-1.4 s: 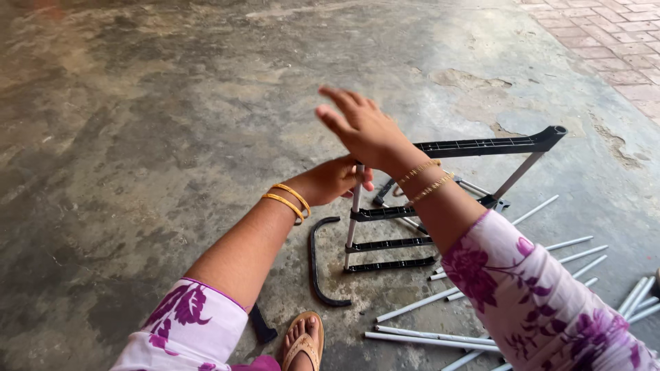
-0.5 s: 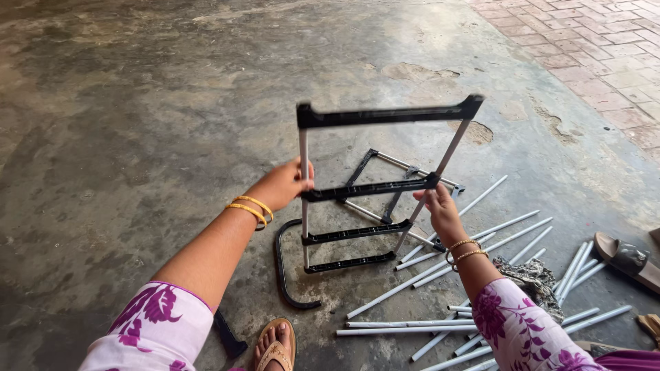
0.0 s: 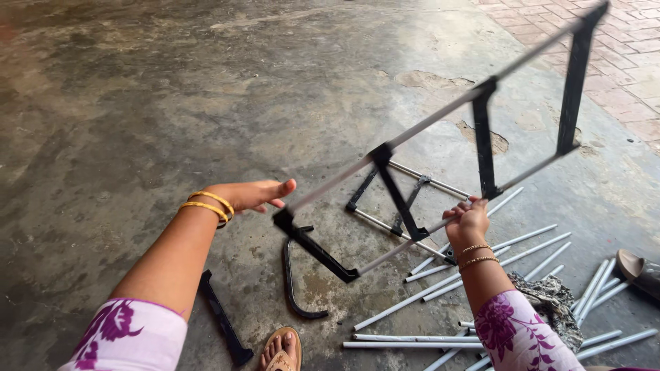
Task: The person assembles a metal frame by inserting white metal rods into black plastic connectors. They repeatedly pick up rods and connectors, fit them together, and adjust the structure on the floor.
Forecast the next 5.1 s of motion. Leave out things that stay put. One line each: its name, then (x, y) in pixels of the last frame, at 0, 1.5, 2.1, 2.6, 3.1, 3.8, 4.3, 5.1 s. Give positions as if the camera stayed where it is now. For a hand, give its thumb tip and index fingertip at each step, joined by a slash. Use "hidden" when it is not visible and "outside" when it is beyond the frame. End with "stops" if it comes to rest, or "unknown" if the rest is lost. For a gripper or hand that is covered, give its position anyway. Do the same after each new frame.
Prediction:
ladder-like frame with four black crossbars: (438, 170) (342, 200) (349, 208) (345, 211) (346, 210) (353, 201) (359, 229) (344, 217)
left hand: (290, 180)/(293, 190) (337, 87)/(336, 98) (351, 94)/(358, 118) (374, 129)/(354, 123) (373, 127)/(359, 131) (345, 52)/(306, 12) (392, 22)/outside (298, 42)/(264, 11)
right hand: (484, 199)/(471, 199) (378, 147)/(372, 132) (369, 151)/(363, 126) (414, 84)/(423, 46) (359, 92)/(384, 29) (414, 202)/(406, 223) (475, 300)/(428, 286) (471, 181)/(437, 205)

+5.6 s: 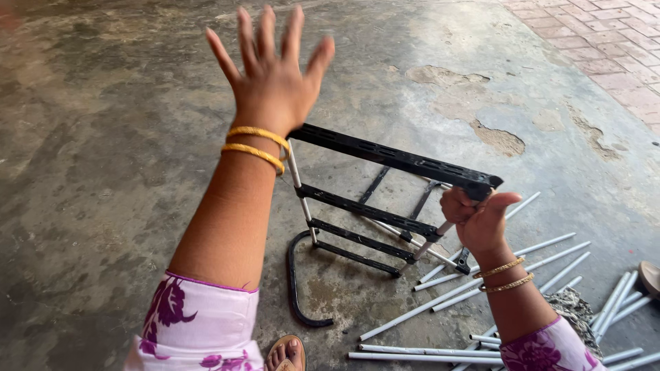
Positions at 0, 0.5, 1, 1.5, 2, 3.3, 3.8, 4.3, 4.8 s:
ladder-like frame with four black crossbars: (363, 223) (369, 222) (367, 220) (372, 217) (358, 201) (245, 177) (256, 190) (258, 196) (268, 194)
ladder-like frame with three black crossbars: (420, 206) (420, 206) (420, 206) (420, 206) (420, 206) (420, 206) (420, 206) (412, 189) (405, 159)
left hand: (327, 49)/(292, 11) (345, 66)/(331, 23) (368, 109)/(351, 64) (321, 127)/(292, 75) (339, 184)/(320, 136) (134, 237)/(136, 228) (211, 268)/(208, 264) (217, 274)/(211, 281) (256, 254)/(243, 246)
right hand: (523, 196)/(472, 208) (521, 191)/(468, 204) (447, 180)/(448, 198) (456, 160)/(457, 177) (361, 171)/(368, 161) (373, 244)/(376, 236) (389, 243)/(392, 235) (397, 234)/(396, 223) (411, 176)/(409, 170)

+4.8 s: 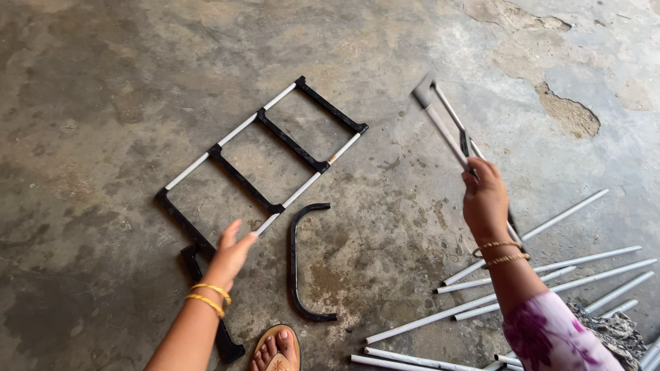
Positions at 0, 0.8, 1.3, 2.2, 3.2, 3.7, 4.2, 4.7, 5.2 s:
ladder-like frame with three black crossbars: (469, 155) (393, 210) (383, 215) (428, 225) (484, 244) (494, 253) (492, 256) (490, 247) (489, 251)
straight black plastic connector bar: (211, 307) (211, 307) (218, 302) (304, 270) (310, 275) stops
short white metal rod with rusty tip: hidden hidden hidden hidden hidden hidden hidden (605, 307) (549, 309)
left hand: (253, 236)/(239, 222) (377, 286)/(378, 258) (240, 262)/(224, 255) (310, 279)/(299, 272) (414, 284)/(403, 272) (404, 256)/(392, 260) (410, 258)/(403, 251) (433, 314)/(437, 275) (446, 329)/(453, 285)
right hand: (468, 175)/(466, 165) (357, 286)/(361, 268) (351, 280)/(353, 271) (380, 284)/(385, 278) (496, 309)/(492, 293) (535, 342)/(516, 333) (535, 330)/(532, 324) outside (590, 298)/(602, 273)

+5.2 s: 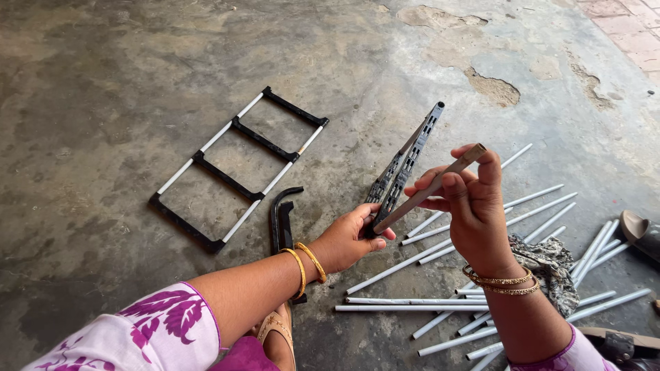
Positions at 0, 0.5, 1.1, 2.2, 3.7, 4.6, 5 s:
ladder-like frame with three black crossbars: (397, 170) (394, 169) (407, 144) (416, 115) (408, 186) (402, 180) (396, 199)
short white metal rod with rusty tip: (428, 190) (402, 204) (385, 191) (370, 206) (337, 154) (327, 176) (314, 182)
left hand: (385, 243)/(388, 212) (384, 239)/(388, 210) (387, 222)/(373, 204) (379, 220)/(373, 194) (380, 190)/(368, 200) (374, 195)/(361, 202) (360, 207)/(349, 215)
right hand: (449, 175)/(452, 156) (410, 206)/(415, 174) (389, 192)/(394, 170) (295, 177)/(295, 124) (498, 290)/(492, 283) (465, 291)/(464, 285) (543, 172)/(566, 150)

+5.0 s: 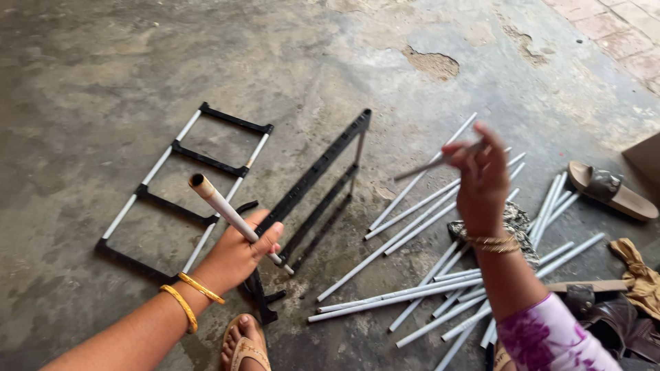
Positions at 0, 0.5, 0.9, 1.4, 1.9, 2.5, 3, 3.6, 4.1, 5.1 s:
ladder-like frame with three black crossbars: (320, 209) (311, 213) (311, 216) (309, 217) (310, 219) (345, 199) (348, 164) (265, 238) (271, 229) (271, 220)
short white metal rod with rusty tip: (225, 210) (236, 222) (236, 223) (232, 222) (243, 220) (125, 199) (291, 282) (307, 322) (321, 290) (329, 276)
short white metal rod: (435, 164) (412, 74) (398, 69) (373, 75) (379, 76) outside (201, 177) (181, 297) (207, 291) (216, 282)
left hand: (279, 227)/(274, 236) (279, 237)/(276, 226) (279, 238)/(274, 222) (276, 237)/(273, 223) (280, 238)/(275, 238) (204, 212)/(236, 218) (293, 303)/(291, 299) (146, 68)/(94, 18) (154, 113)/(173, 112) (245, 179)/(213, 141)
right hand: (460, 154)/(476, 130) (435, 43)/(450, 12) (412, 34)/(415, 6) (380, 54)/(368, 27) (401, 48)/outside (419, 204)/(404, 206) (447, 41)/(436, 31) (220, 140)/(214, 112) (220, 162)/(211, 136) (376, 12)/outside

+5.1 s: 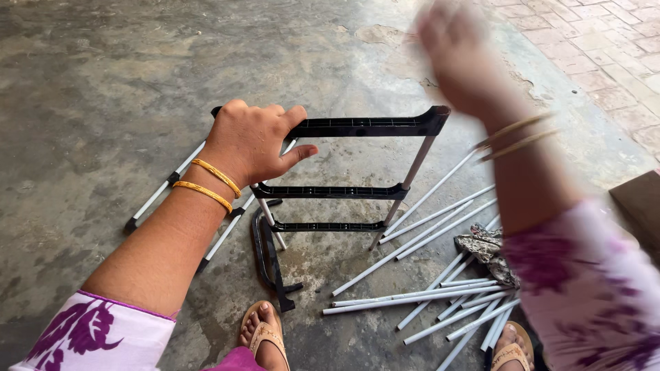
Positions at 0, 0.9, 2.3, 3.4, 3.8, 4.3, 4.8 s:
ladder-like frame with three black crossbars: (330, 192) (327, 199) (313, 207) (319, 197) (377, 177) (379, 147) (317, 183)
short white metal rod with rusty tip: (375, 240) (368, 247) (357, 249) (369, 241) (378, 230) (251, 220) (158, 129)
short white metal rod: (280, 240) (272, 246) (261, 249) (270, 238) (279, 211) (189, 97) (305, 108)
left hand: (316, 154)/(289, 124) (312, 152)/(295, 130) (280, 83)/(270, 40) (247, 200)/(248, 168) (275, 216)/(253, 173) (276, 111)/(259, 100) (334, 150)/(324, 150)
right hand: (435, 37)/(423, 10) (372, 78)/(380, 48) (312, 152)/(324, 144) (315, 156)/(337, 138) (431, 124)/(446, 110) (476, 146)/(464, 143) (360, 201)/(370, 161)

